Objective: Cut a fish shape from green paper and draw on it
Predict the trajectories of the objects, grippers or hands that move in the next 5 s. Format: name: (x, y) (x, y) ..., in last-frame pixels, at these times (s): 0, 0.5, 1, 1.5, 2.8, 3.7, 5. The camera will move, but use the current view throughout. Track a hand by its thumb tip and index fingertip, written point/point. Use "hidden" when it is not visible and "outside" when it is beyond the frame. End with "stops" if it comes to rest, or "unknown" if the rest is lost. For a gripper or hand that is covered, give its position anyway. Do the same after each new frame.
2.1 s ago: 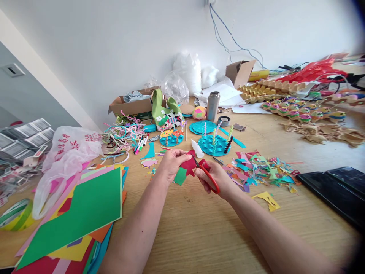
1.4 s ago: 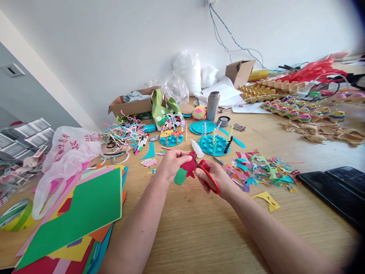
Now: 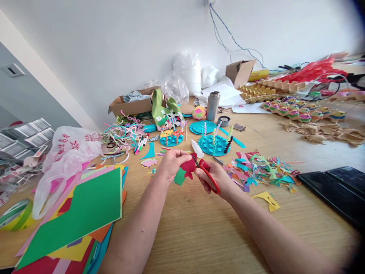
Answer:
small red paper piece: (189, 165) (189, 167) (188, 168) (187, 167) (183, 168) (184, 165) (161, 150)
left hand: (192, 157)/(190, 157) (193, 158)/(191, 159) (194, 159)/(192, 160) (194, 159)/(191, 160) (192, 161)/(190, 162) (192, 160)/(189, 160) (168, 143)/(164, 142)
right hand: (191, 171)/(199, 176) (193, 170)/(202, 177) (192, 170)/(201, 177) (192, 170)/(201, 177) (192, 172)/(200, 179) (191, 172)/(198, 179) (202, 169)/(200, 168)

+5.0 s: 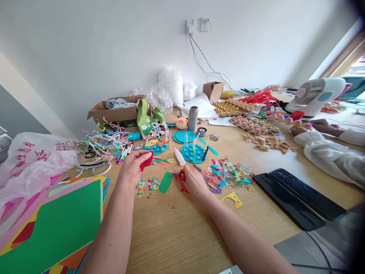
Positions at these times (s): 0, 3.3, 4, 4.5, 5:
red-handled scissors: (182, 179) hidden hidden (216, 180) (195, 173)
small red paper piece: (147, 161) (130, 178) stops
small green paper piece: (166, 182) (166, 182) (169, 187) (180, 176) (180, 170)
left hand: (154, 154)/(150, 152) (155, 184)/(156, 174) (170, 176)/(168, 175) (173, 157)/(167, 159) (177, 161)/(174, 162)

